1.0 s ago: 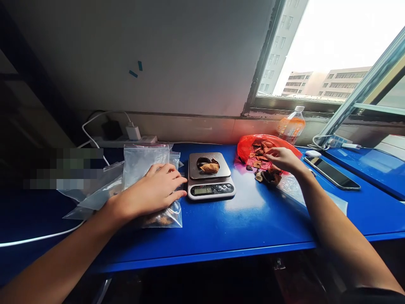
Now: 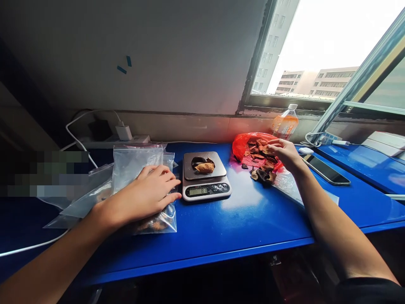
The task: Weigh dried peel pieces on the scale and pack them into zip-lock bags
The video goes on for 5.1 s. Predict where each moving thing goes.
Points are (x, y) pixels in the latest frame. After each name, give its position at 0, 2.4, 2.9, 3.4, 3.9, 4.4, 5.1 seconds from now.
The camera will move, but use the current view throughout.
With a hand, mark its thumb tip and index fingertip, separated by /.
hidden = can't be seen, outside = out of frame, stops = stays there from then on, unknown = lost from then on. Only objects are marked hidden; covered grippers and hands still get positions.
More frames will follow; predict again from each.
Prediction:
clear zip-lock bag: (297, 187) (297, 187) (297, 187) (315, 196) (219, 191) (214, 229) (220, 235)
left hand: (181, 194)/(180, 189) (182, 194)/(180, 190) (181, 193)/(180, 191) (181, 195)/(181, 191) (197, 159)/(201, 164) (203, 189)/(202, 195) (199, 196)/(197, 188)

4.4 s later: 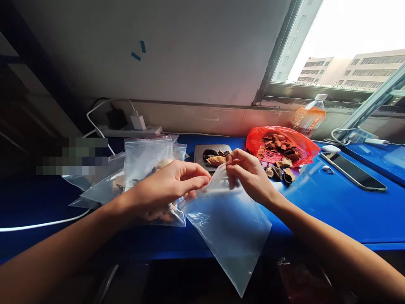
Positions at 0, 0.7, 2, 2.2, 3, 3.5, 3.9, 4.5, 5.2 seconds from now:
clear zip-lock bag: (229, 226) (234, 232) (225, 245) (224, 251) (198, 244) (191, 249) (185, 247) (186, 249) (174, 259)
left hand: (214, 182)/(213, 188) (210, 188)/(208, 180) (207, 195)/(209, 199) (203, 192)/(206, 198) (209, 184)/(210, 187) (201, 179)/(202, 186) (194, 173)/(198, 179) (197, 173)/(199, 178) (210, 199)/(206, 203)
right hand: (227, 169)/(231, 168) (217, 184)/(214, 175) (208, 190)/(213, 193) (207, 195)/(212, 198) (211, 180)/(213, 187) (208, 186)/(201, 189) (207, 184)/(198, 180) (207, 181)/(204, 182) (211, 216)/(212, 202)

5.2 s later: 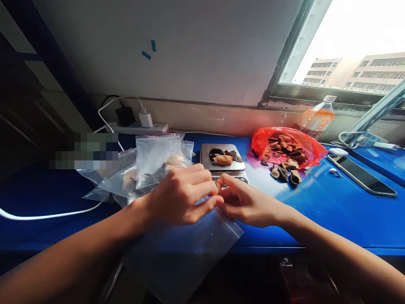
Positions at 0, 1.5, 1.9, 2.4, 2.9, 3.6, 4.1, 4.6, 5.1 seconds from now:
clear zip-lock bag: (185, 252) (196, 248) (196, 252) (210, 206) (182, 161) (176, 155) (180, 157) stops
small portion of dried peel pieces: (224, 157) (224, 157) (224, 157) (224, 157) (224, 157) (218, 152) (219, 150) (233, 124) (217, 158)
left hand: (219, 196)/(214, 200) (220, 199)/(219, 209) (222, 209)/(223, 223) (224, 244)/(237, 175) (203, 182)/(193, 126) (198, 159)/(187, 127) (202, 166)/(193, 133) stops
right hand: (219, 213)/(220, 199) (227, 199)/(232, 193) (224, 220)/(226, 225) (212, 237)/(208, 177) (213, 163)/(218, 138) (209, 156)/(211, 153) (210, 152)/(211, 149) (220, 125)/(222, 126) (210, 157)/(213, 159)

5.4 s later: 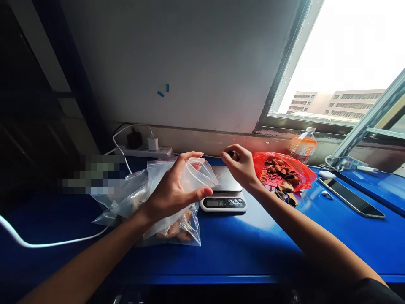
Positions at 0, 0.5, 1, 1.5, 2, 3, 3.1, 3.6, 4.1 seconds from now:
clear zip-lock bag: (193, 181) (185, 184) (190, 183) (222, 206) (236, 185) (223, 172) (224, 171) (245, 184) (241, 211)
small portion of dried peel pieces: (233, 155) (197, 156) (214, 171) (230, 184) stops
left hand: (212, 189)/(200, 155) (209, 179)/(189, 154) (202, 173)/(187, 149) (234, 152)/(240, 156) (230, 164)/(226, 168) (205, 153)/(200, 153) (204, 153)/(200, 154) (222, 172)/(218, 174) (222, 175)/(217, 166)
right hand: (221, 154)/(223, 157) (188, 134)/(194, 146) (199, 135)/(196, 146) (250, 153)/(242, 179) (249, 148)/(262, 168) (240, 166)/(240, 170) (241, 166)/(241, 169) (260, 165)/(259, 155) (244, 175)/(239, 158)

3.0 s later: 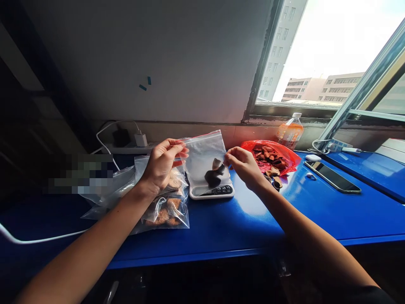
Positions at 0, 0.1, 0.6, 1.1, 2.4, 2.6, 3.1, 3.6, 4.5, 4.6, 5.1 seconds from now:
clear zip-lock bag: (206, 162) (207, 161) (227, 171) (225, 196) (217, 197) (212, 190) (163, 147) (162, 164) (160, 179) stops
handful of dark dried peel pieces: (275, 182) (275, 182) (275, 182) (275, 182) (275, 182) (275, 182) (275, 182) (264, 179) (258, 177) stops
left hand: (187, 145)/(184, 146) (186, 145)/(184, 146) (205, 162)/(202, 164) (205, 166)/(201, 157) (198, 162)/(200, 166) (196, 158)/(197, 162) (119, 117)/(116, 113) unknown
right hand: (224, 156)/(225, 159) (225, 155)/(226, 158) (243, 153)/(240, 143) (227, 163)/(221, 148) (228, 163)/(225, 148) (232, 159)/(229, 145) (287, 157)/(285, 153) (258, 183)/(260, 182) (250, 178)/(248, 174) (249, 177)/(248, 170) (248, 176)/(252, 176)

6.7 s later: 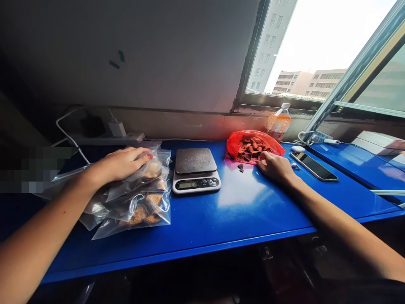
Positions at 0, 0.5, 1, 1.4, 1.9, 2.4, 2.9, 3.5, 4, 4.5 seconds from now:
small dark dried peel piece: (240, 167) (240, 167) (240, 166) (258, 184) (248, 173) (248, 173) (247, 162) (248, 166) (244, 166) hidden
right hand: (258, 163)/(262, 161) (244, 148)/(246, 145) (244, 165)/(238, 168) (256, 180)/(252, 170) (246, 174)/(246, 175) (246, 166)/(246, 165) (245, 170)/(245, 167) (246, 169)/(250, 169) (243, 165)/(244, 164) (245, 167)/(251, 166)

